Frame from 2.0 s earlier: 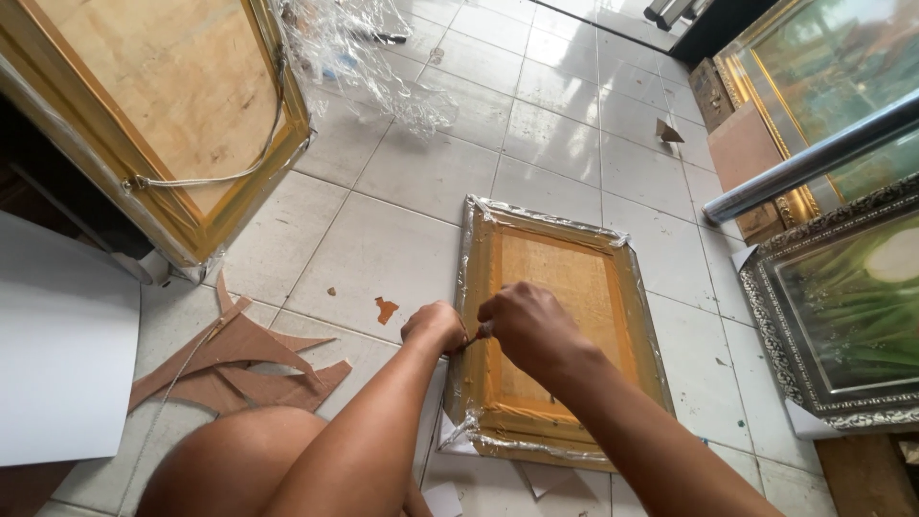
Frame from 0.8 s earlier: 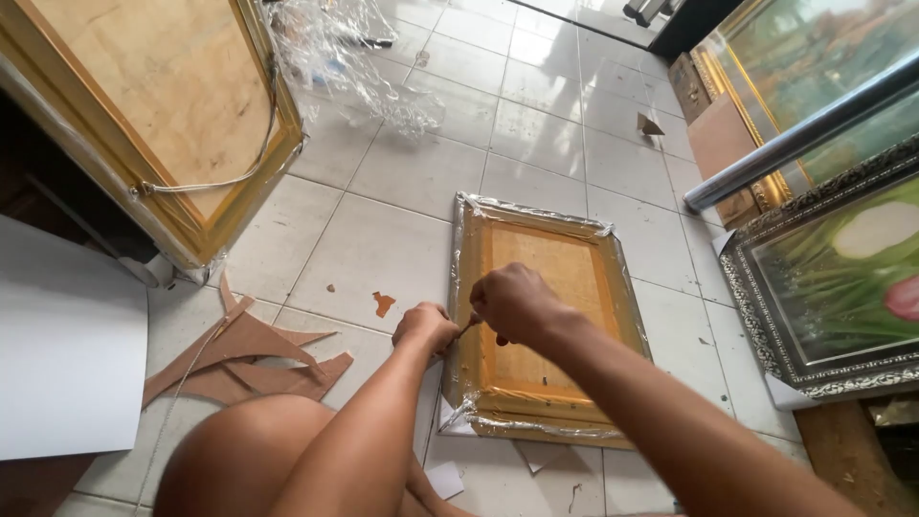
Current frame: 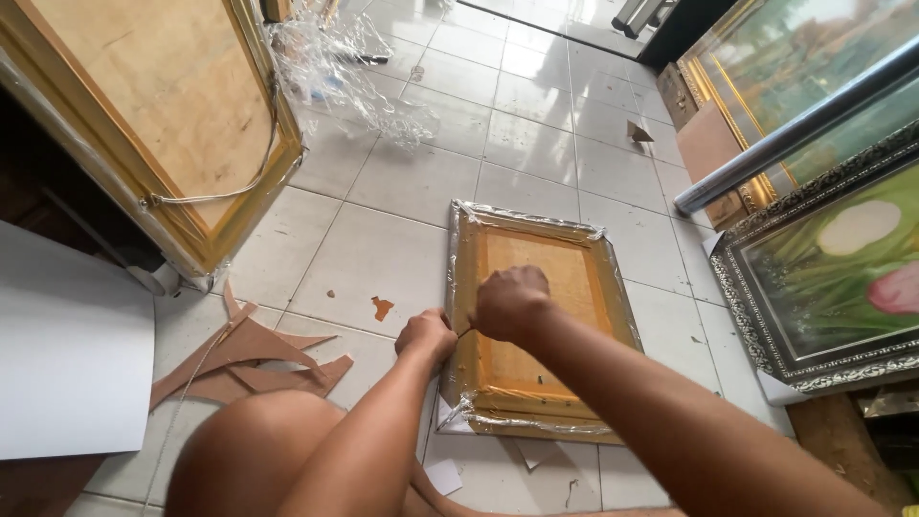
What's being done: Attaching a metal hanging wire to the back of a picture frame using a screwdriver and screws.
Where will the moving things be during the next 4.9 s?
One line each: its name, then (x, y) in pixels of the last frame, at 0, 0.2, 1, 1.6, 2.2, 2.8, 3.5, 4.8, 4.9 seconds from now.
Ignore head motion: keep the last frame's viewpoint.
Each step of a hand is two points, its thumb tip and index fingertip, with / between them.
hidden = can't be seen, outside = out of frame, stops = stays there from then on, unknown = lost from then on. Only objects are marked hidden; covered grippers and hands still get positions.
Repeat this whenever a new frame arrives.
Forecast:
left hand: (443, 339)/(451, 335) (447, 341)/(452, 336) (441, 351)/(446, 345) (453, 358)/(438, 357) (447, 360)/(440, 355) (438, 355)/(443, 350) (444, 370)/(445, 364) (455, 429)/(452, 361) (455, 429)/(452, 359)
right hand: (472, 314)/(490, 314) (486, 323)/(477, 322) (471, 300)/(490, 314) (472, 325)/(476, 311) (480, 323)/(487, 313) (488, 327)/(495, 310) (489, 312)/(475, 312) (480, 304)/(466, 314) (469, 304)/(466, 314)

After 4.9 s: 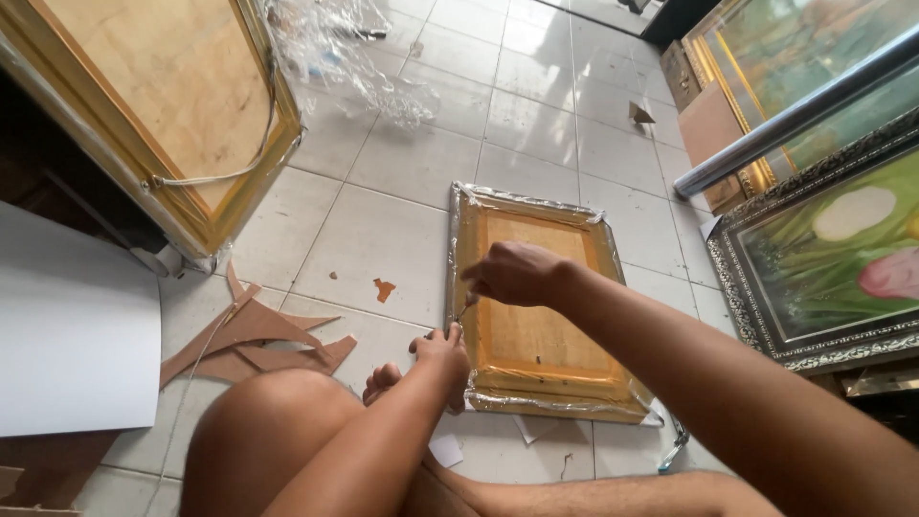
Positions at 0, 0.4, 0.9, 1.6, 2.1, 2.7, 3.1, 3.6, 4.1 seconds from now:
red-collared screwdriver: (471, 299) (473, 305) (472, 306) (479, 305) (479, 305) (478, 304) (467, 307) (463, 318) (468, 310)
left hand: (459, 412)/(456, 342) (463, 414)/(456, 346) (467, 418)/(455, 357) (473, 418)/(457, 362) (470, 415)/(459, 362) (471, 392)/(460, 349) (468, 390)/(458, 353) (468, 385)/(461, 356) (467, 386)/(462, 349)
right hand: (476, 289)/(472, 299) (492, 294)/(474, 305) (488, 302)/(474, 305) (472, 293)/(491, 296) (480, 297)/(482, 299) (475, 296)/(492, 286) (470, 304)/(469, 311) (468, 310)/(476, 316) (483, 304)/(474, 309)

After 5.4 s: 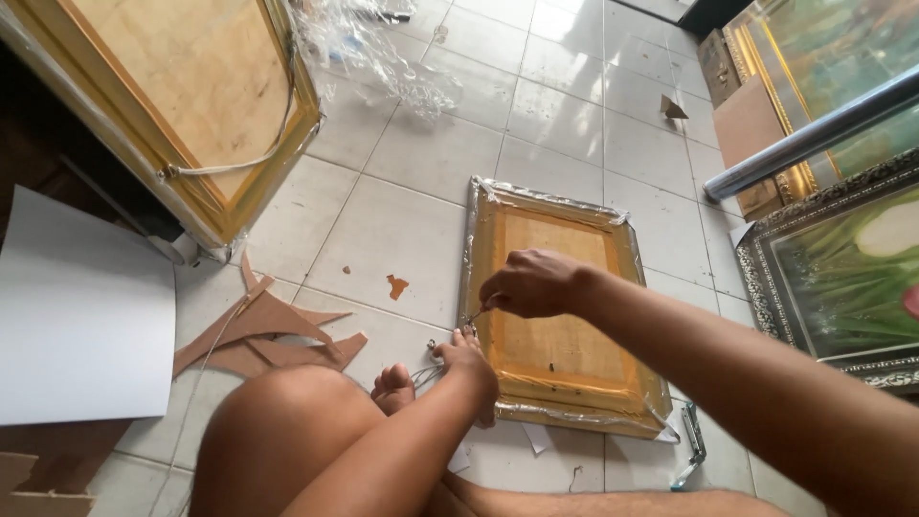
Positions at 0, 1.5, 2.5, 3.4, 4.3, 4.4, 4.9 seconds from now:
left hand: (494, 392)/(478, 341) (493, 423)/(477, 346) (484, 389)/(476, 340) (488, 399)/(473, 342) (499, 418)/(470, 335) stops
right hand: (496, 294)/(488, 304) (490, 290)/(498, 295) (480, 289)/(486, 295) (510, 304)/(482, 286) (490, 289)/(480, 296) (488, 288)/(486, 293) (492, 301)/(483, 302)

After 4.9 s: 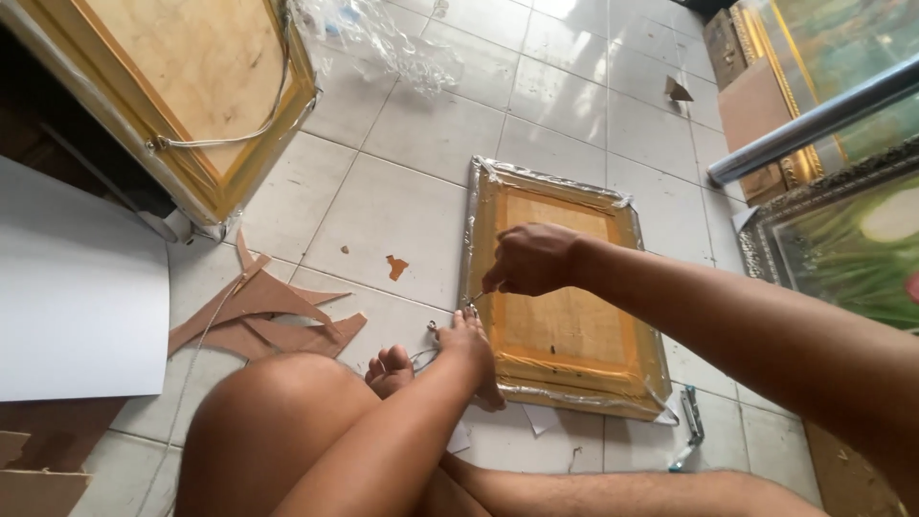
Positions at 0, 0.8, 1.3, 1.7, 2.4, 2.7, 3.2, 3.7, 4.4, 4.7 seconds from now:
red-collared screwdriver: (490, 289) (489, 283) (629, 339) (667, 326) (624, 329) (643, 321) (649, 319) (652, 312) (668, 313) (661, 314)
small plastic-wrapped picture frame: (559, 281) (559, 281) (559, 281) (579, 274) (568, 267) (573, 266) (592, 272) (595, 274) (610, 276) (610, 276)
metal hanging wire: (425, 355) (425, 354) (455, 330) (452, 323) (438, 263) (438, 266) (439, 274) (512, 299) (530, 310) (534, 308)
left hand: (506, 406)/(478, 327) (509, 416)/(489, 329) (438, 292)/(431, 285) (439, 310)/(412, 300) (429, 256)/(415, 258) (437, 257)/(420, 258) (493, 313)/(487, 306) (597, 329)/(593, 333) (633, 336)/(626, 333) (620, 348)/(632, 326)
right hand: (502, 290)/(492, 291) (489, 277)/(496, 285) (613, 355)/(626, 370) (649, 339)/(652, 355) (618, 349)/(613, 362) (633, 341)/(620, 351) (640, 337)/(625, 350) (641, 328)/(623, 341) (650, 334)/(634, 336) (636, 339)/(626, 332)

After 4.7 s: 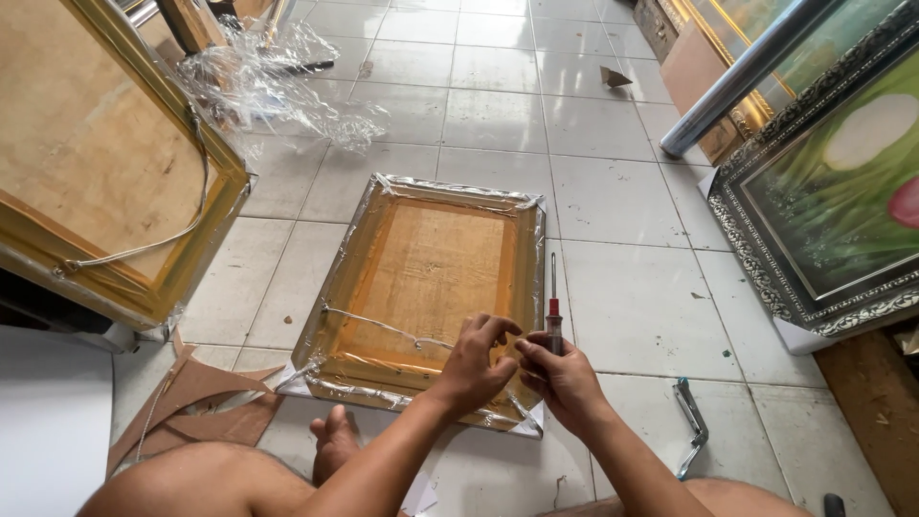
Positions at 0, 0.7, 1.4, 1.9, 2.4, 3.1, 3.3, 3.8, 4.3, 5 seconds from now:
red-collared screwdriver: (554, 310) (550, 312) (549, 314) (549, 309) (552, 304) (541, 334) (537, 347) (571, 322) (582, 324) (560, 318)
metal hanging wire: (408, 336) (392, 322) (422, 310) (416, 328) (415, 336) (414, 354) (415, 364) (424, 355) (426, 331) (429, 341)
left hand: (506, 358)/(517, 332) (467, 346)/(484, 314) (413, 315)/(412, 318) (510, 337)/(509, 340) (519, 337)/(515, 336) (521, 382)/(524, 373) (526, 388)/(524, 386) (533, 354)/(529, 357) (544, 348)/(545, 344) (538, 347)/(532, 333)
right hand: (529, 344)/(527, 339) (527, 345)/(530, 348) (534, 342)/(535, 354) (538, 327)/(530, 341) (533, 333)/(525, 334) (531, 374)/(532, 380) (525, 383)/(532, 393) (561, 352)/(554, 358) (582, 327)/(551, 316) (549, 339)/(538, 342)

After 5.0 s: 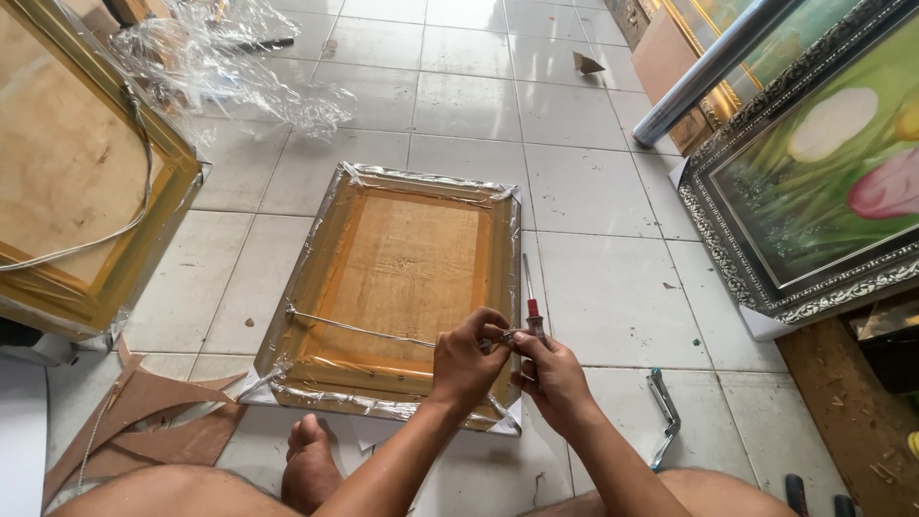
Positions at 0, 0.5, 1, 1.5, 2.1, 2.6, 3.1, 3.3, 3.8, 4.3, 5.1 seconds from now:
red-collared screwdriver: (534, 312) (545, 308) (545, 306) (537, 310) (531, 309) (525, 309) (524, 311) (523, 311) (533, 309) (569, 298) (548, 288)
left hand: (512, 342)/(506, 328) (501, 342)/(500, 338) (509, 342)/(506, 335) (505, 345)/(511, 338) (507, 343)/(509, 337) (502, 345)/(505, 340) (503, 347)/(505, 339) (502, 349)/(504, 342) (501, 350)/(503, 343) (500, 322)/(506, 319) (505, 327)/(506, 319)
right hand: (523, 334)/(512, 337) (532, 333)/(520, 328) (527, 332)/(518, 328) (514, 340)/(515, 332) (507, 342)/(508, 336) (507, 339)/(506, 335) (505, 342)/(506, 338) (504, 342)/(506, 338) (520, 343)/(525, 333) (595, 306)/(590, 286) (559, 289)/(551, 271)

